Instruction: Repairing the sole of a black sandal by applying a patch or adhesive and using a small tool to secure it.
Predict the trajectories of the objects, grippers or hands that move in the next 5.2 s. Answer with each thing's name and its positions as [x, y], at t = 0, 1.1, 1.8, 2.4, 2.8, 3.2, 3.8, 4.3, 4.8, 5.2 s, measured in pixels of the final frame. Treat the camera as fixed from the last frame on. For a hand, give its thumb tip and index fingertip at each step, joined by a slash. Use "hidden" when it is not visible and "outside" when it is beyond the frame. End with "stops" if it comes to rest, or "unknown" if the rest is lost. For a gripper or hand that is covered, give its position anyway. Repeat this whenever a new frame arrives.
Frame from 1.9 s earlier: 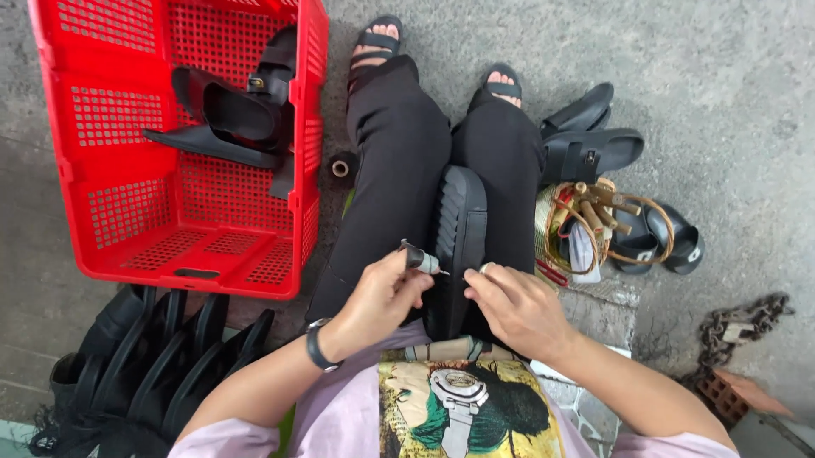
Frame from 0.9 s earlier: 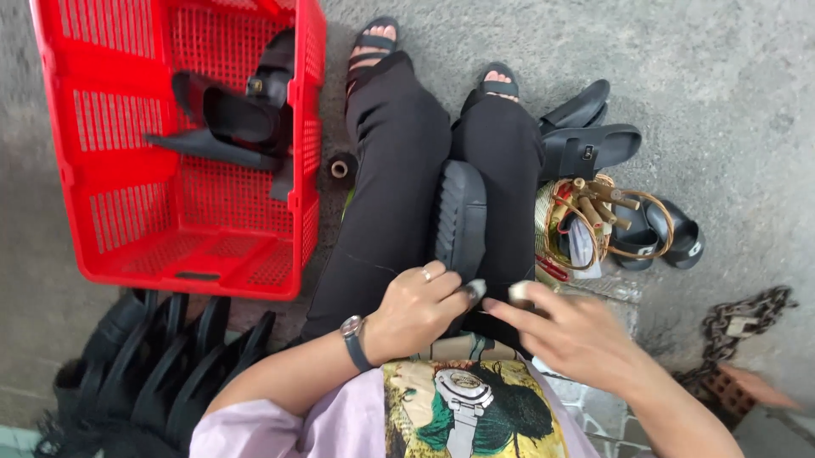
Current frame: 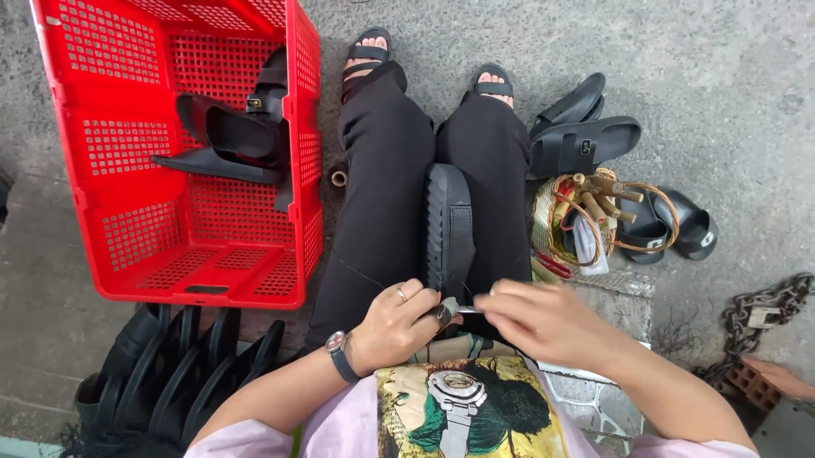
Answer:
wooden-handled stitching awl: [497, 310] [501, 273] [483, 268] [502, 275] [564, 276] [501, 288] [518, 309] [510, 270] [501, 264] [501, 265]
thin black thread: [367, 276] [413, 237] [377, 258] [350, 274] [494, 270] [372, 268] [394, 232] [416, 198] [360, 214] [360, 214]
left hand: [458, 312]/[437, 320] [381, 174]/[357, 142] [448, 288]/[429, 245] [448, 281]/[428, 265] [469, 283]/[447, 287] [460, 304]/[444, 312] [440, 265]/[434, 283] [388, 132]/[388, 165] [454, 284]/[443, 205] [454, 284]/[444, 204]
right hand: [501, 311]/[487, 299] [497, 284]/[468, 262] [475, 280]/[460, 260] [506, 286]/[471, 264] [566, 295]/[530, 265] [501, 299]/[485, 291] [497, 301]/[483, 285] [495, 270]/[473, 252] [504, 275]/[471, 251] [507, 278]/[472, 251]

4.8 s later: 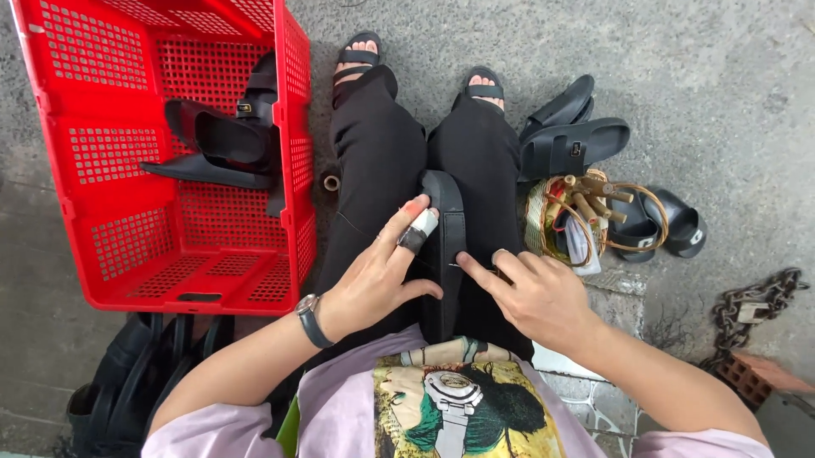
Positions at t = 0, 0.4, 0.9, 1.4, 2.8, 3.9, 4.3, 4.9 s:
wooden-handled stitching awl: [493, 271] [493, 272] [474, 269] [482, 273] [476, 270] [626, 263] [515, 305] [495, 269]
thin black thread: [350, 223] [350, 223] hidden hidden hidden [499, 249] [510, 269] [354, 221]
left hand: [446, 291]/[435, 214] [446, 292]/[436, 213] [448, 292]/[435, 213] [448, 302]/[418, 253] [420, 291]/[417, 280] [449, 304]/[407, 292] [435, 247]/[446, 262] [438, 271]/[433, 213]
right hand: [495, 281]/[463, 259] [499, 285]/[464, 258] [474, 277]/[455, 254] [489, 279]/[457, 265] [463, 281]/[448, 261] [565, 285]/[561, 244] [488, 294]/[477, 293] [495, 276]/[463, 257]

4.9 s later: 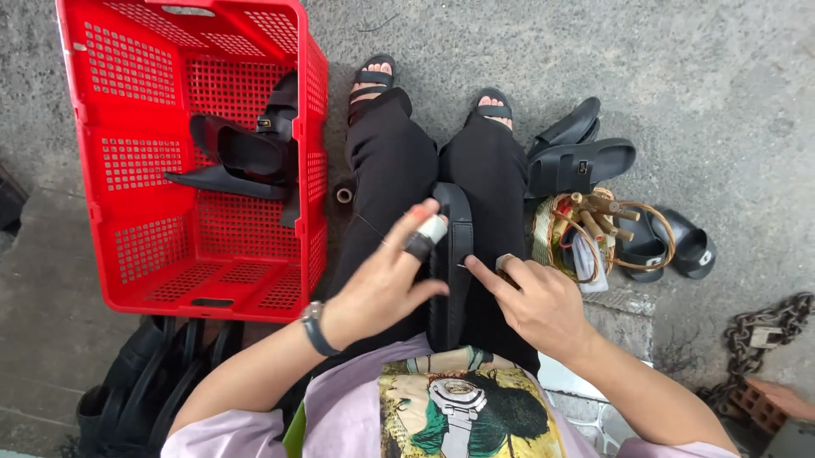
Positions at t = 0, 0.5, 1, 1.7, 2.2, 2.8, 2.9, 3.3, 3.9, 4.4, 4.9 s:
wooden-handled stitching awl: [500, 274] [497, 273] [492, 270] [516, 280] [499, 272] [518, 279] [552, 278] [561, 302] [518, 303] [501, 269] [481, 264]
thin black thread: [367, 224] hidden hidden [357, 282] [356, 285] [359, 274] [366, 272] [362, 271] [392, 260] [415, 252] [381, 212]
left hand: [446, 273]/[441, 217] [457, 287]/[445, 215] [446, 306]/[441, 297] [439, 284]/[437, 273] [438, 283]/[434, 266] [456, 275]/[434, 277] [459, 276]/[440, 286] [454, 297]/[433, 307] [441, 235]/[451, 255] [414, 223]/[402, 224] [450, 279]/[441, 216]
right hand: [501, 280]/[470, 261] [494, 278]/[468, 258] [473, 279]/[464, 259] [520, 283]/[483, 264] [488, 282]/[466, 262] [511, 285]/[483, 265] [532, 294]/[498, 276] [497, 303]/[478, 286] [490, 284]/[477, 280] [496, 272]/[465, 251] [482, 269]/[456, 250]

